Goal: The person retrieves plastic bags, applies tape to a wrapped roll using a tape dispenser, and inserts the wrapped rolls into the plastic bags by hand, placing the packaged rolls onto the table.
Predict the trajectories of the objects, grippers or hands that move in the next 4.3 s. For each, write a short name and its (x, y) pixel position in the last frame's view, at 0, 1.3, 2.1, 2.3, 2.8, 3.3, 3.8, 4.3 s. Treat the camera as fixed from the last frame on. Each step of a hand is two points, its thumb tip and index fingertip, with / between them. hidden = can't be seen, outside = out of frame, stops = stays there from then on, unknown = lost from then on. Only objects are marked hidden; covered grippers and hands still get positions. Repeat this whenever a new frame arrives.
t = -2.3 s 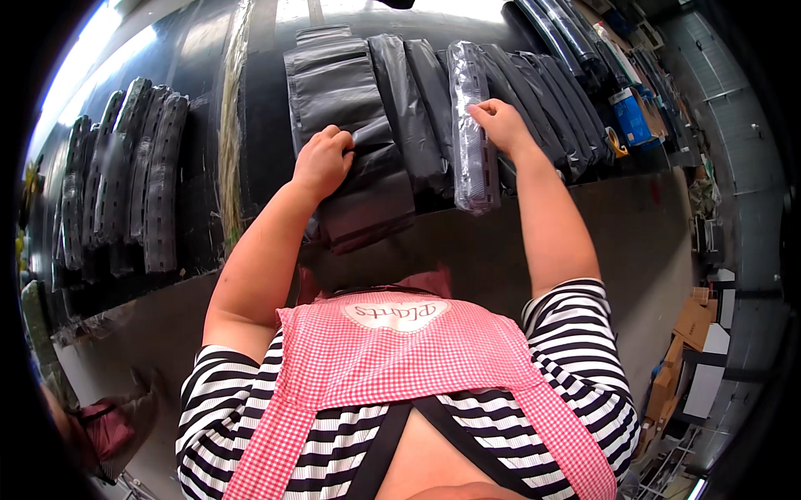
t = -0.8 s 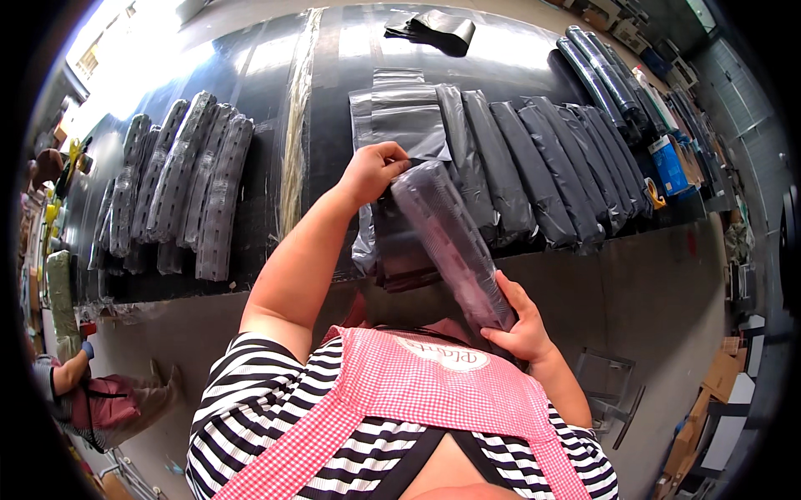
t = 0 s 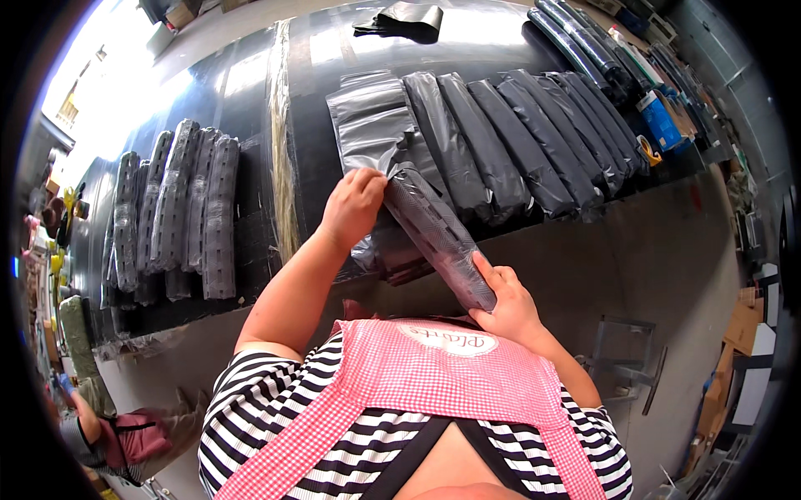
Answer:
dark gray plastic mailer bag: (373, 131) (407, 197) (394, 165) (394, 169) (394, 168) (387, 182) (402, 203) (402, 198)
left hand: (384, 189)/(388, 183) (412, 302)/(411, 301) (390, 265)/(376, 249) (391, 275)/(383, 265) (406, 269)/(390, 262) (392, 309)/(395, 306) (454, 300)/(456, 291) (313, 367)/(318, 344)
right hand: (474, 313)/(475, 255) (466, 305)/(459, 297) (442, 278)/(437, 285) (444, 286)/(440, 287) (447, 289)/(444, 285) (453, 291)/(452, 296) (463, 296)/(462, 296) (478, 262)/(475, 254)

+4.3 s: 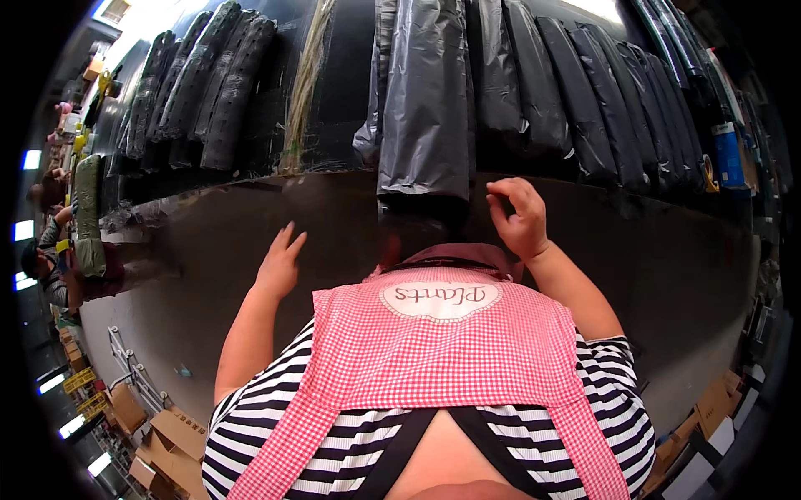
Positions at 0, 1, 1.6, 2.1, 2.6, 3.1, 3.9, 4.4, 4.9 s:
dark gray plastic mailer bag: (425, 100) (426, 43) (429, 35) (457, 40) (417, 31) (340, 74) (334, 66) stops
gray roll in clear wrap: (238, 94) (238, 94) (238, 94) (238, 94) (238, 94) (242, 83) (320, 143) (453, 133) (501, 132)
dark gray plastic mailer bag: hidden hidden hidden (351, 82) (351, 82) (351, 82) (351, 82) (351, 82) (389, 88)
left hand: (289, 260)/(301, 237) (383, 89)/(380, 111) (397, 114)/(419, 100) (388, 96)/(379, 96) (394, 102)/(377, 84) (244, 154)/(212, 118) (297, 240)/(282, 204) (392, 148)/(398, 135) (407, 155)/(405, 143)
right hand: (491, 196)/(489, 186) (463, 94)/(458, 110) (427, 62)/(441, 70) (466, 61)/(455, 63) (433, 52)/(419, 52) (322, 98)/(355, 60) (269, 154)/(292, 96) (480, 113)/(437, 108) (551, 105)/(497, 91)

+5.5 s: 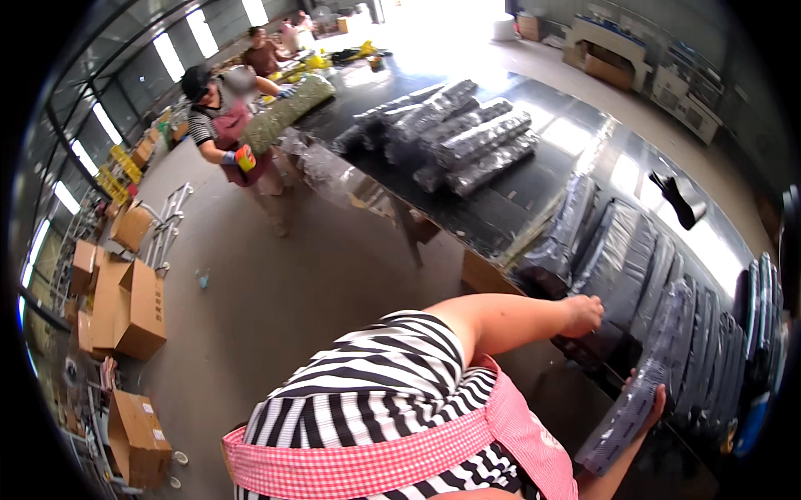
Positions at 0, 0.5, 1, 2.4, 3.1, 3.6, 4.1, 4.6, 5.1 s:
gray roll in clear wrap: (643, 381) (614, 403) (597, 411) (586, 368) (596, 334) (580, 321) hidden hidden hidden
dark gray plastic mailer bag: (613, 269) (622, 285) (623, 289) (633, 263) (642, 223) (642, 223) (645, 254) (627, 274) (620, 288)
left hand: (583, 332)/(583, 326) (573, 333)/(590, 319) (570, 336)/(587, 324) (596, 298)/(598, 295) (610, 263)/(613, 259) (607, 260)/(610, 258) (581, 317)/(584, 316) (567, 335)/(566, 321) (545, 329)/(533, 327)
right hand: (663, 387)/(641, 372) (613, 438)/(620, 398) (578, 460)/(603, 415) (553, 412)/(598, 378) (583, 342)/(617, 322) (633, 297)/(634, 292) (579, 351)/(578, 349) (581, 371)/(581, 369) (561, 374)/(560, 385)

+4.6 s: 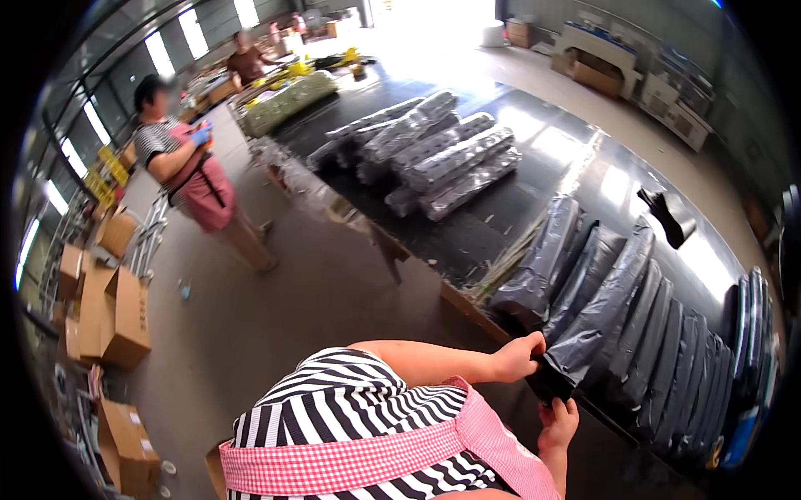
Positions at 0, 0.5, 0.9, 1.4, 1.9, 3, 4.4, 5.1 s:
dark gray plastic mailer bag: (603, 306) (594, 316) (580, 310) (568, 315) (588, 304) (607, 281) (508, 216) (508, 216)
gray roll in clear wrap: (461, 159) (461, 159) (461, 159) (461, 159) (461, 159) (461, 159) (548, 244) (586, 388)
left hand: (540, 362)/(539, 348) (518, 358)/(505, 357) (530, 401)/(539, 399) (462, 372)/(461, 373) (532, 338)/(542, 339) (571, 324)/(565, 307) (518, 235)/(538, 249) (474, 388)/(505, 358)
right hand: (557, 395)/(557, 392) (537, 398)/(535, 408) (529, 397)/(525, 399) (523, 404)/(521, 398) (556, 376)/(562, 372) (582, 297)/(627, 290) (584, 249)/(640, 230) (640, 431)/(659, 368)

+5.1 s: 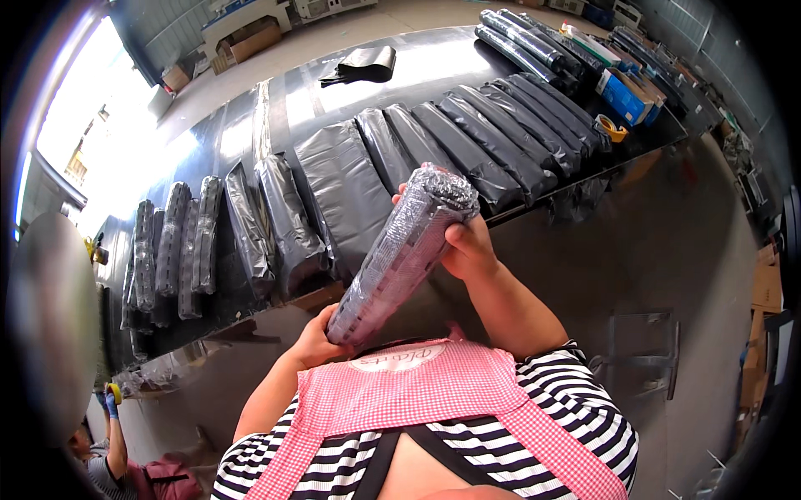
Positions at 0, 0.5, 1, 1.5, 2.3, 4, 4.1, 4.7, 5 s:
gray roll in clear wrap: (400, 256) (472, 216) (472, 261) (455, 267) (409, 270) (390, 242) (390, 244) (389, 239) (383, 229)
dark gray plastic mailer bag: (347, 187) (347, 187) (341, 193) (342, 191) (332, 178) (312, 157) (312, 158) (322, 154) (319, 149)
left hand: (356, 350)/(349, 307) (418, 323)/(415, 288) (374, 271)/(374, 253) (372, 270)/(371, 260) (365, 235)/(367, 230) (342, 212)/(347, 202) (345, 212)/(352, 201) (349, 203)/(357, 198) (342, 196)/(344, 184)
right hand: (459, 231)/(422, 173) (469, 243)/(468, 212) (473, 317)/(488, 258) (472, 312)/(492, 261) (446, 314)/(443, 259) (420, 286)/(416, 230) (423, 286)/(418, 230) (423, 280)/(417, 226) (404, 270)/(417, 219)

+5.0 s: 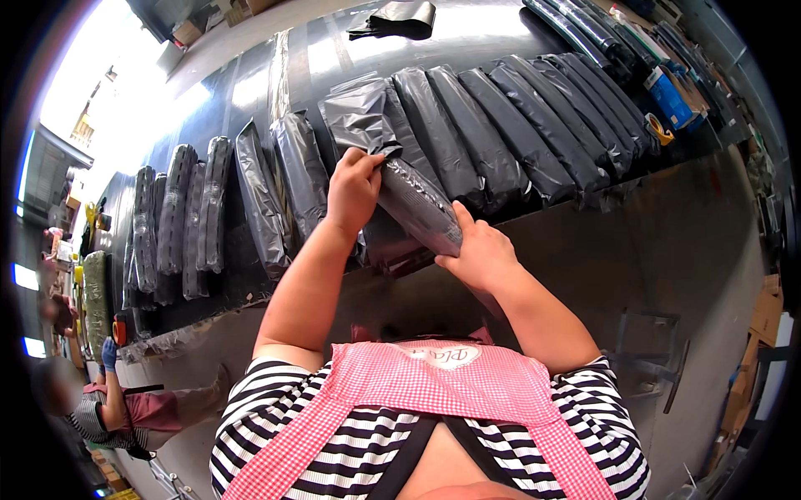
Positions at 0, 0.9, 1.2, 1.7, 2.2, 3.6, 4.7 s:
gray roll in clear wrap: (423, 212) (390, 239) (396, 249) (398, 181) hidden hidden hidden
dark gray plastic mailer bag: (360, 119) (342, 113) (347, 132) (382, 114) (393, 175) (394, 184) (392, 121)
left hand: (376, 169)/(380, 155) (340, 162)/(339, 161) (341, 194)/(343, 190) (362, 174)/(365, 170) (402, 283)/(374, 255) (353, 286)/(354, 272) (378, 204)/(384, 173)
right hand: (443, 262)/(462, 204) (393, 157)/(393, 160) (419, 208)/(421, 207) (426, 200)/(420, 206) (419, 312)/(409, 295) (441, 265)/(440, 263) (389, 171)/(430, 149)

